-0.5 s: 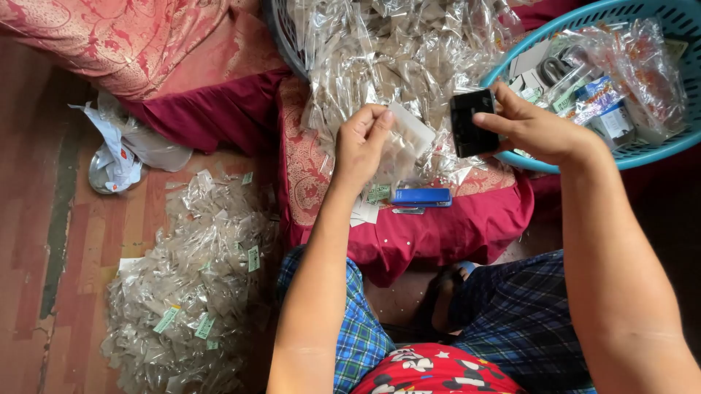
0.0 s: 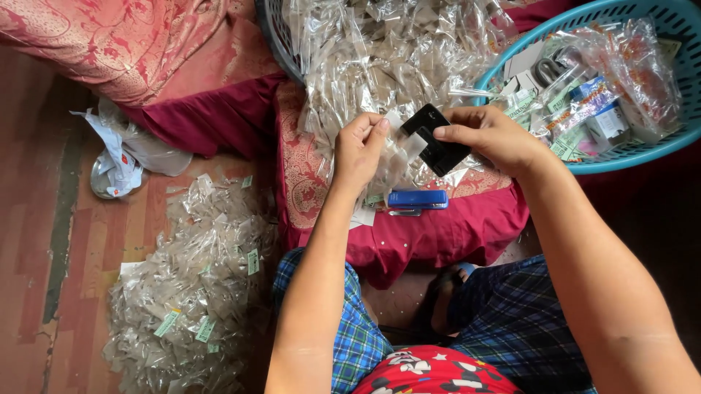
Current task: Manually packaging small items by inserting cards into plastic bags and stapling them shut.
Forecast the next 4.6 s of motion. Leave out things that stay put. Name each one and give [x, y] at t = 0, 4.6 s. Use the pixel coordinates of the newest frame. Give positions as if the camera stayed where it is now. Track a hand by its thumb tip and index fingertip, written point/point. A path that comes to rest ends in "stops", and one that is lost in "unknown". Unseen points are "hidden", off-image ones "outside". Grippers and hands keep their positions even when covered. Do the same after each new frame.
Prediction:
black stapler: [436, 140] [472, 180]
left hand: [384, 122]/[391, 128] outside
right hand: [430, 132]/[427, 126] [429, 99]/[427, 108]

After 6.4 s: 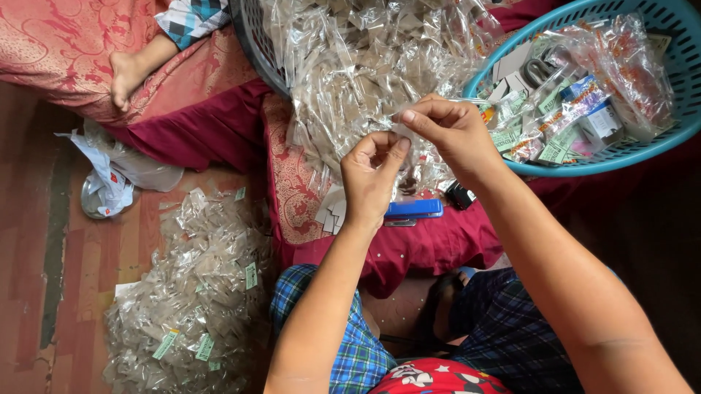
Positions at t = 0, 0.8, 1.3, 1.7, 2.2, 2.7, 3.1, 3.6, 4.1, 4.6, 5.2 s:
bunch of clear plastic packets: [405, 142] [403, 144] [379, 134] [389, 146] [396, 155] [415, 138] [417, 139] [395, 143] [410, 152] [360, 134] [376, 139]
left hand: [408, 138]/[405, 140] [402, 136]/[406, 143] [375, 129]/[380, 133] [388, 141]/[393, 144] [386, 136]/[389, 137] [424, 151]/[424, 157] [426, 148]/[427, 153] [387, 132]/[394, 133] [397, 132]/[409, 134] [354, 120]/[365, 122] [375, 123]/[380, 127]
right hand: [397, 117]/[395, 118] [397, 122]/[397, 125] [478, 143]/[463, 138] [467, 89]/[454, 63] [424, 146]/[408, 136] [422, 123]/[425, 102] [405, 131]/[408, 105] [391, 134]/[400, 96] [409, 115]/[407, 114] [428, 129]/[426, 121] [393, 159]/[375, 148]

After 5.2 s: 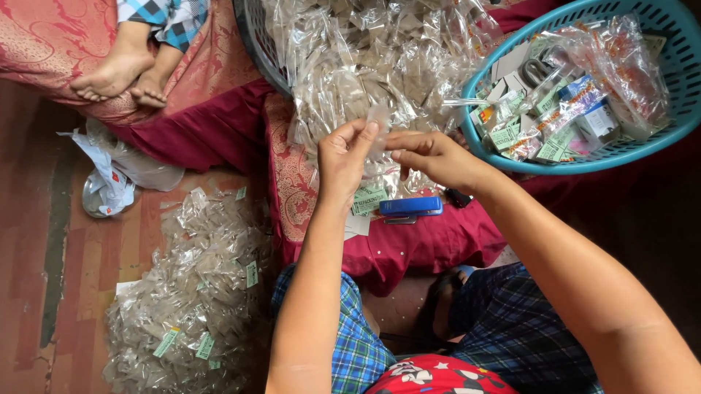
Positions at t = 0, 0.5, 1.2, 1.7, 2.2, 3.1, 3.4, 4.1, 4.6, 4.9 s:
bunch of clear plastic packets: [377, 137] [360, 136] [392, 140] [405, 149] [407, 138] [394, 142] [395, 145] [396, 148] [403, 143] [437, 108]
left hand: [375, 121]/[381, 125] [344, 119]/[349, 114] [384, 123]/[387, 120] [406, 126]/[412, 127] [400, 125]/[408, 126] [395, 136]/[398, 135] [401, 136]/[404, 136] [389, 128]/[395, 125] [395, 126]/[404, 125] [372, 140]/[375, 134]
right hand: [393, 157]/[375, 146] [419, 142]/[417, 122] [398, 129]/[403, 120] [407, 119]/[407, 113] [414, 100]/[411, 97] [400, 131]/[401, 129] [398, 136]/[387, 139] [389, 128]/[396, 105] [397, 113]/[396, 113] [454, 71]/[449, 72]

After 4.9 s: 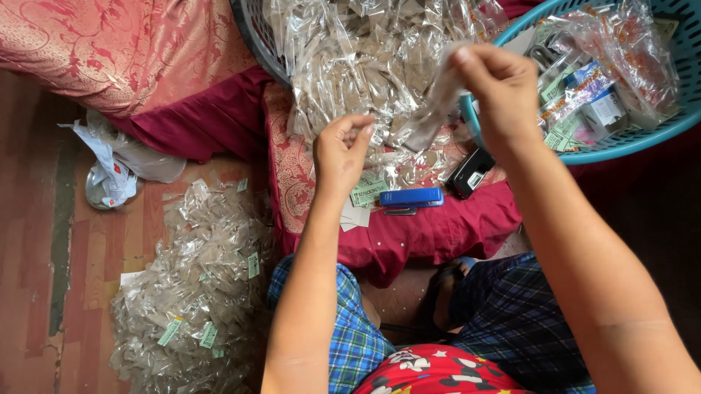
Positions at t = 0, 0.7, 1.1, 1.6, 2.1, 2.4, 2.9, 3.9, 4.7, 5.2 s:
blue stapler: [411, 197] [411, 197] [411, 197] [411, 197] [411, 197] [411, 197] [404, 198] [458, 96] [471, 92] [388, 216]
bunch of clear plastic packets: [438, 98] [467, 91] [468, 89] [422, 132] [402, 149] [396, 156] [364, 141] [430, 156] [405, 149] [301, 152]
small white card: hidden hidden [345, 202] [351, 113] [374, 113] [374, 116] [334, 109] [418, 138] [388, 118] [292, 128]
left hand: [372, 132]/[375, 125] [366, 207]/[363, 191] [354, 196]/[350, 197] [365, 125]/[354, 117] [377, 124]/[380, 110] [390, 127]/[388, 121] [349, 113]/[354, 136] [422, 144]/[410, 162] [385, 126]/[389, 120] [291, 130]/[290, 137]
right hand: [456, 60]/[450, 60] [479, 44]/[474, 46] [474, 46]/[467, 50] [413, 85]/[412, 80] [387, 115]/[399, 98] [390, 111]/[394, 115] [405, 200]/[408, 184] [455, 57]/[453, 94] [481, 49]/[463, 80] [398, 231]/[384, 202]

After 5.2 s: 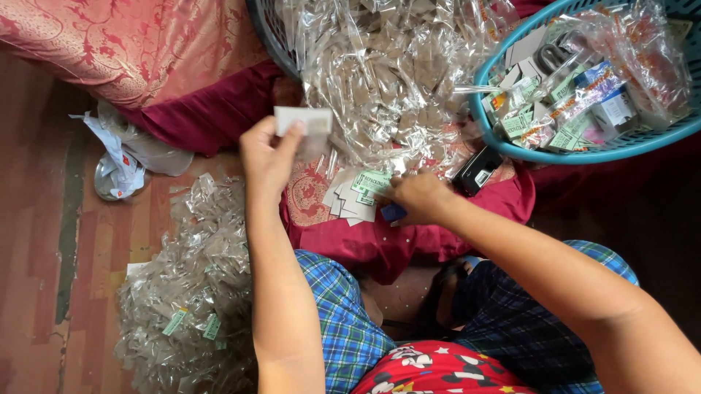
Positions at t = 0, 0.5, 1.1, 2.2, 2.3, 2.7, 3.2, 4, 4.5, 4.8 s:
blue stapler: [396, 210] [415, 203] stops
bunch of clear plastic packets: hidden [394, 163] [407, 138] [412, 136] [414, 135] [427, 131] [391, 126] [406, 129] [411, 141] [414, 145]
left hand: [302, 123]/[302, 130] [381, 165]/[382, 159] [402, 142]/[407, 139] [426, 143]/[401, 136] [429, 141]/[400, 135] [425, 130]/[408, 124] [394, 125]/[400, 114] [402, 122]/[372, 79] [414, 131]/[397, 83] [423, 123]/[428, 121]
right hand: [405, 227]/[391, 198] [439, 172]/[431, 168] [414, 126]/[423, 118] [417, 131]/[418, 123] [424, 127]/[425, 121] [472, 112]/[482, 103] [479, 103]/[486, 97] [403, 122]/[418, 68] [406, 112]/[418, 108] [401, 113]/[417, 111]

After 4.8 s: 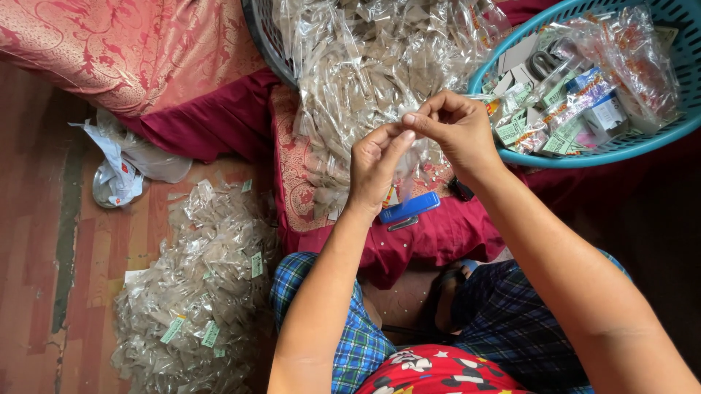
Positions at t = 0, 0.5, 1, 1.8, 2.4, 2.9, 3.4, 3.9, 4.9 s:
bunch of clear plastic packets: [407, 151] [408, 143] [411, 142] [388, 140] [415, 140] [418, 140] [400, 137] [407, 140] [381, 138]
left hand: [416, 129]/[420, 127] [404, 125]/[414, 134] [411, 128]/[417, 137] [386, 123]/[391, 124] [415, 137]/[416, 143] [420, 139]/[422, 145] [396, 123]/[400, 127] [400, 120]/[413, 121] [376, 121]/[383, 122]
right hand: [394, 120]/[410, 117] [410, 106]/[407, 111] [409, 101]/[414, 109] [398, 131]/[386, 117] [421, 103]/[418, 101] [438, 84]/[439, 81] [398, 125]/[409, 85] [403, 119]/[409, 116] [441, 79]/[432, 71]

